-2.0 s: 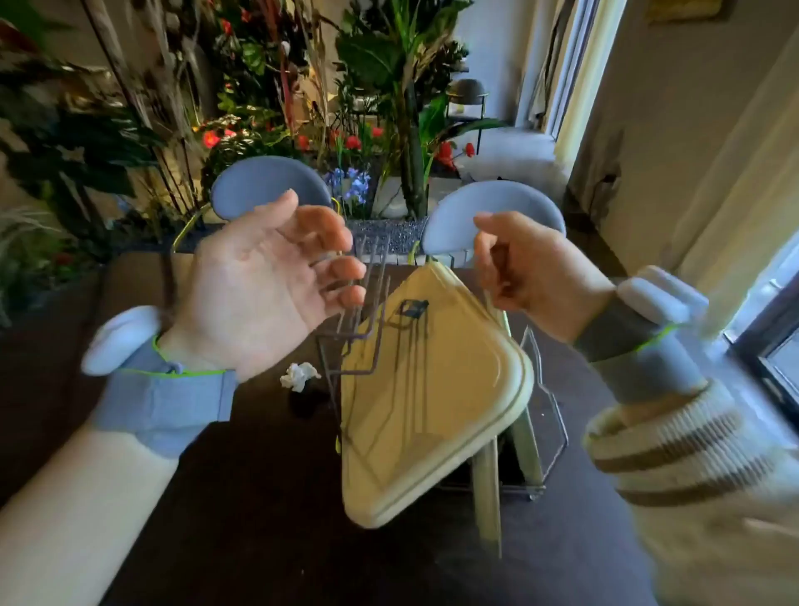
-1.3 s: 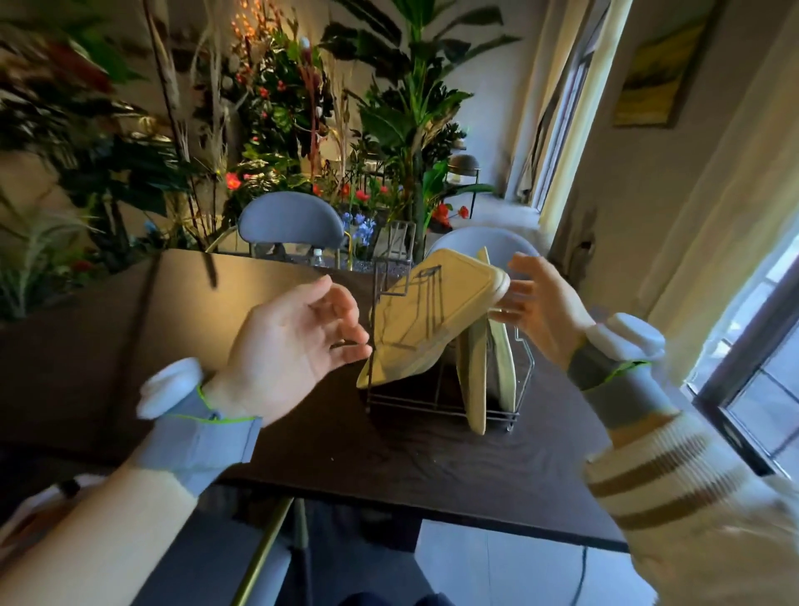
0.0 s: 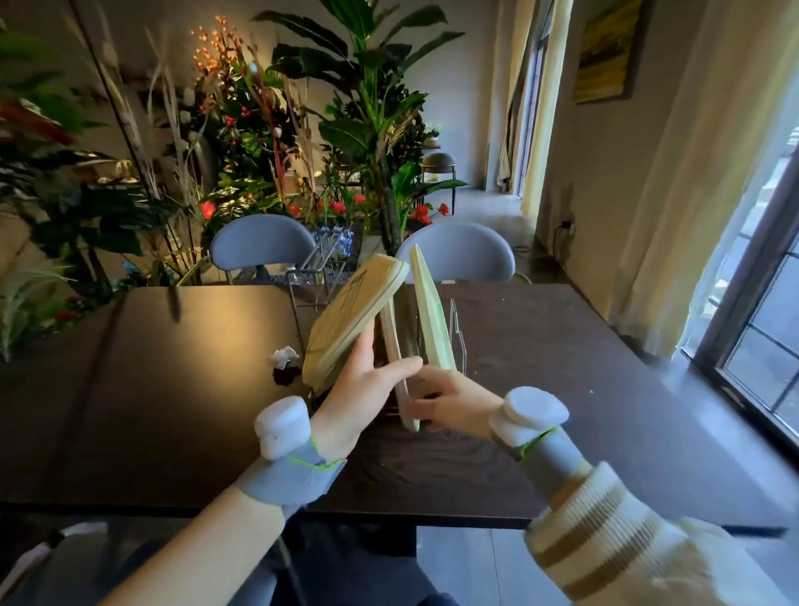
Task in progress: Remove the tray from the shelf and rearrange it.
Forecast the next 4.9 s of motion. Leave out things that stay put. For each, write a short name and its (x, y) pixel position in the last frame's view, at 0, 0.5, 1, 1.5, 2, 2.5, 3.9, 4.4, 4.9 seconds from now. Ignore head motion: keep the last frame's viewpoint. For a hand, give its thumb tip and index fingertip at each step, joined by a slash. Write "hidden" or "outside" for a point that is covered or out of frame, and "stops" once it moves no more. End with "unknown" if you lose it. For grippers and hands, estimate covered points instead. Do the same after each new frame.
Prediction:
pale green square tray: (350, 319) (350, 319) (350, 319) (350, 319) (350, 319) (365, 298) (369, 224) (353, 228) (372, 214)
pale green square tray: (397, 356) (393, 344) (395, 342) (398, 339) (399, 340) (392, 350) (402, 335) (403, 341) (402, 343)
left hand: (429, 355)/(389, 289) (420, 338)/(395, 278) (413, 356)/(405, 295) (409, 377)/(389, 326) (405, 383)/(397, 334) (380, 304)/(371, 293) (340, 224)/(348, 190) (292, 212)/(288, 198) (337, 251)/(326, 226)
right hand: (398, 407)/(394, 373) (396, 408)/(399, 380) (384, 411)/(385, 381) (393, 405)/(390, 373) (384, 404)/(391, 361) (393, 367)/(402, 321) (418, 361)/(426, 307) (414, 366)/(422, 311) (407, 359)/(413, 361)

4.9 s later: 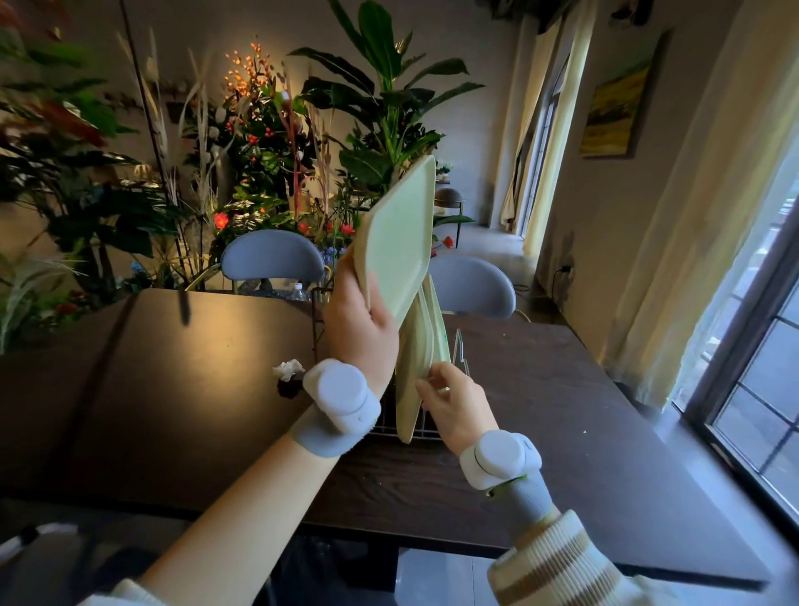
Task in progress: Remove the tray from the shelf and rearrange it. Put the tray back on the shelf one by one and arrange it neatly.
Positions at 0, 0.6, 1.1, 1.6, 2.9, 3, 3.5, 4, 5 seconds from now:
pale green square tray: (397, 244) (432, 321) (417, 346) (419, 337) (392, 357) (393, 358) (392, 379) (395, 378) (394, 386)
pale green square tray: (354, 362) (354, 362) (354, 362) (354, 362) (354, 362) (354, 362) (338, 371) (357, 354) (362, 247)
pale green square tray: (412, 365) (444, 341) (438, 337) (442, 334) (401, 356) (401, 358) (400, 379) (402, 377) (409, 386)
left hand: (368, 274)/(359, 251) (424, 349)/(421, 306) (436, 370)/(415, 327) (433, 384)/(423, 341) (410, 423)/(386, 378) (408, 438)/(389, 391) (355, 416)/(357, 385) (358, 378)/(361, 361) (355, 266)/(354, 263)
right hand: (416, 381)/(421, 383) (433, 392)/(433, 391) (441, 387)/(441, 390) (443, 392)/(444, 397) (390, 394)/(404, 350) (389, 394)/(404, 345) (392, 395)/(410, 343) (393, 405)/(410, 352) (402, 404)/(420, 348)

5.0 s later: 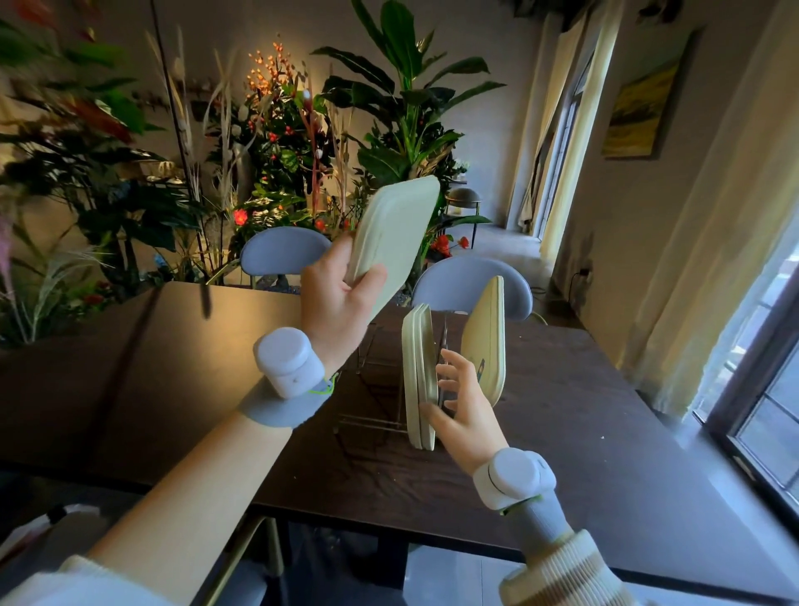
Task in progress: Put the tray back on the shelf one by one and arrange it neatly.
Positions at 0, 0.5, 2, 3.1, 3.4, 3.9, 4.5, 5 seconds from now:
pale green square tray: (412, 377) (412, 377) (414, 381) (416, 355) (418, 351) (438, 340) (437, 351) (430, 356)
pale green square tray: (393, 244) (436, 280) (465, 302) (433, 352) (432, 343) (460, 331) (465, 343) (459, 351)
pale green square tray: (426, 377) (426, 377) (426, 387) (422, 353) (425, 348) (453, 336) (457, 347) (453, 354)
pale green square tray: (484, 340) (484, 340) (484, 340) (484, 340) (484, 340) (484, 340) (489, 346) (509, 312)
left hand: (379, 263)/(378, 260) (418, 317)/(457, 301) (434, 354)/(428, 309) (445, 363)/(425, 324) (439, 362)/(431, 325) (473, 371)/(465, 334) (451, 389)/(444, 329) (429, 387)/(416, 377)
right hand: (421, 401)/(440, 347) (484, 363)/(531, 294) (445, 355)/(445, 336) (432, 452)/(425, 375) (425, 445)/(420, 368) (455, 409)/(445, 402) (468, 390)/(476, 405) (498, 343)/(498, 352)

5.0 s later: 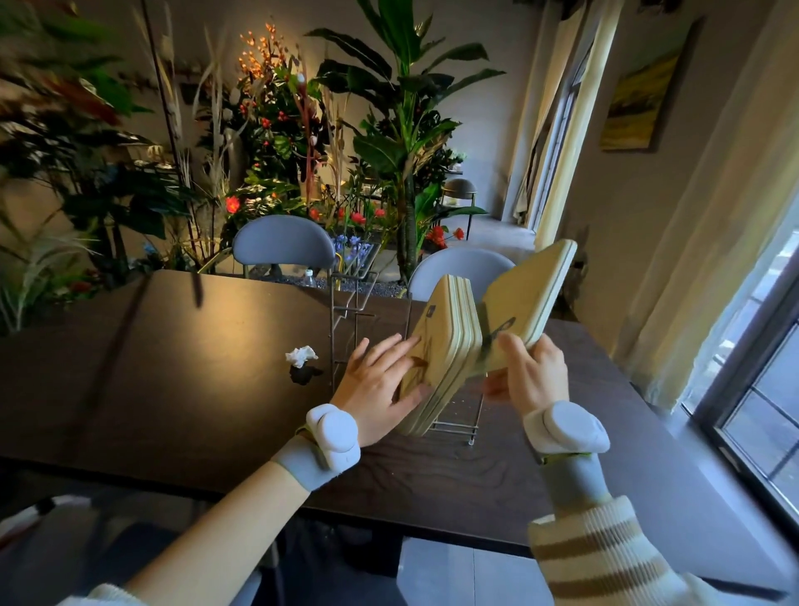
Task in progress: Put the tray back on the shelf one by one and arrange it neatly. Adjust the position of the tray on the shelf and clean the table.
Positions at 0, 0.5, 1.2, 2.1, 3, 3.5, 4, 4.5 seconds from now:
pale green square tray: (432, 350) (430, 345) (418, 384) hidden (436, 353) (427, 351) stops
pale green square tray: (467, 346) (464, 344) (448, 391) hidden (460, 344) (445, 343) (439, 349) (439, 349)
pale green square tray: (456, 347) (452, 344) (438, 389) hidden (448, 350) (436, 349) stops
pale green square tray: (524, 306) (543, 223) (454, 284) (444, 317) (424, 350) (419, 351) (413, 348) (413, 348)
left hand: (430, 381)/(416, 370) (421, 393)/(420, 363) (419, 401)/(404, 351) (426, 404)/(414, 360) (422, 412)/(418, 360) (409, 422)/(417, 380) (339, 413)/(351, 412) (299, 378)/(299, 352)
right hand: (501, 337)/(500, 346) (519, 281)/(522, 299) (476, 298)/(472, 321) (447, 320)/(453, 333) (461, 322)/(455, 361) (441, 332)/(438, 364) (417, 367)/(420, 365) (462, 359)/(447, 337)

